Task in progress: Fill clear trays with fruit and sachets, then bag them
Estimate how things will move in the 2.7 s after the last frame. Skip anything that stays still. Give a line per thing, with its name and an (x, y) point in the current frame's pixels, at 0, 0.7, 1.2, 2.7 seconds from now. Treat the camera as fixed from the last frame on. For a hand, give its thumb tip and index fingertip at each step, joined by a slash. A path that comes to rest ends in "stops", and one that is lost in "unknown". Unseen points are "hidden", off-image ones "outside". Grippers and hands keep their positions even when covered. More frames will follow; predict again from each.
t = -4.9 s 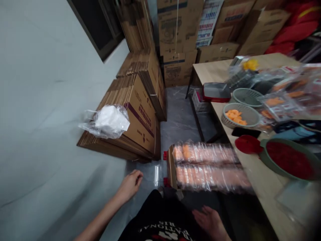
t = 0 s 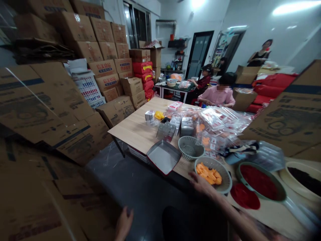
gray square tray with red rim: (164, 156) (166, 149) (166, 149) (141, 127)
clear plastic tray: (166, 132) (166, 132) (166, 132) (159, 147)
left hand: (133, 202)/(131, 200) (164, 160)/(159, 152) (163, 162)/(161, 152) unknown
right hand: (190, 180)/(187, 172) (175, 165)/(178, 161) (176, 169)/(177, 160) (165, 134)/(166, 130)

